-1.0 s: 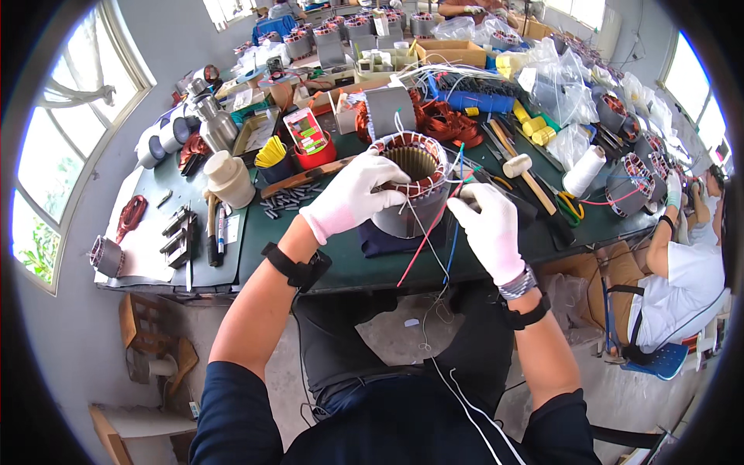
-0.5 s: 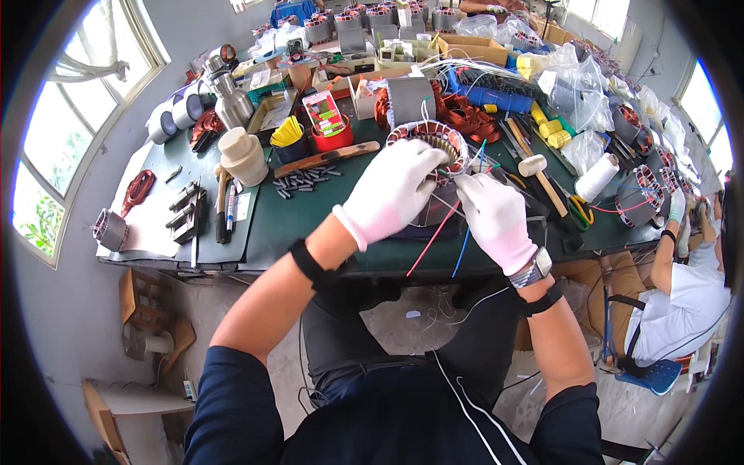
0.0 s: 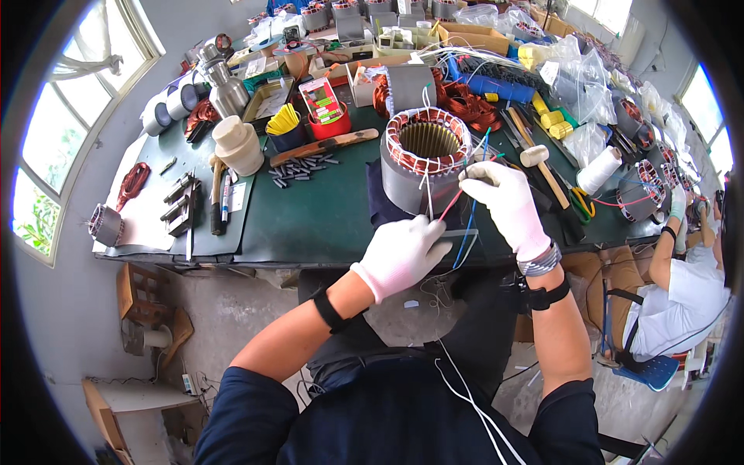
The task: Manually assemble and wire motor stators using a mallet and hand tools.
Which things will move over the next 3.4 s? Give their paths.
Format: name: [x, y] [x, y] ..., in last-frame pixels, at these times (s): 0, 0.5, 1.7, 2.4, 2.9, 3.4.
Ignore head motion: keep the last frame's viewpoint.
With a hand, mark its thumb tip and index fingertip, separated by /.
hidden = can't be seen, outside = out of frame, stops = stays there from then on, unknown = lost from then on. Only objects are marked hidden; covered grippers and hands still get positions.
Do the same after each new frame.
white lacing cord: [429, 200] [415, 228] [412, 238] [410, 244] [411, 223] [420, 228]
thin metal lacing hook: [467, 170] [468, 166] [450, 160] [448, 161] [447, 162] hidden
left hand: [443, 247]/[439, 231] [377, 275]/[387, 249] [438, 170]/[440, 152] [444, 168]/[443, 162] [427, 167]/[432, 147] [359, 240]/[360, 222]
right hand: [468, 182]/[464, 180] [470, 174]/[465, 174] [467, 165]/[459, 161] [463, 165]/[459, 162] [462, 164]/[458, 159] [555, 324]/[539, 294]

